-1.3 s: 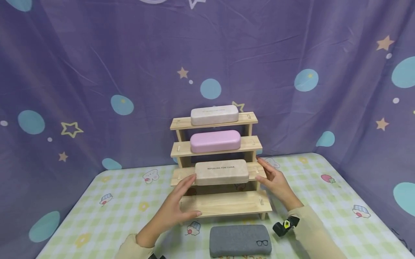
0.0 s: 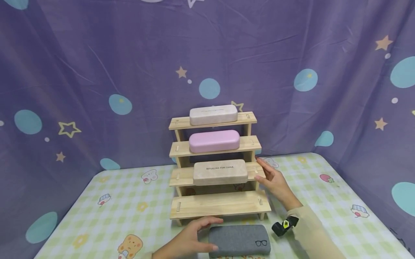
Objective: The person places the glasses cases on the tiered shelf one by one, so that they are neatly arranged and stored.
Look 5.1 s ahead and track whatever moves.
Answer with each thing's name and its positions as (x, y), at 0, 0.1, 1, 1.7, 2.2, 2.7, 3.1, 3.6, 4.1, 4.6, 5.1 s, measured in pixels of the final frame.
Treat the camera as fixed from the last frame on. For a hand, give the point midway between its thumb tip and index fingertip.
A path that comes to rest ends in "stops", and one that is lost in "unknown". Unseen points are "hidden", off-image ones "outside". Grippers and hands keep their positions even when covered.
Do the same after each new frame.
grey glasses case: (239, 240) (239, 240) (239, 240) (239, 240) (239, 241) (238, 241) (236, 242) (231, 229) (226, 209) (222, 202) (222, 203)
left hand: (215, 232) (216, 232) (216, 236) (218, 236) (219, 239) (219, 237) (217, 237) (210, 226) (204, 210) (202, 203) (202, 202)

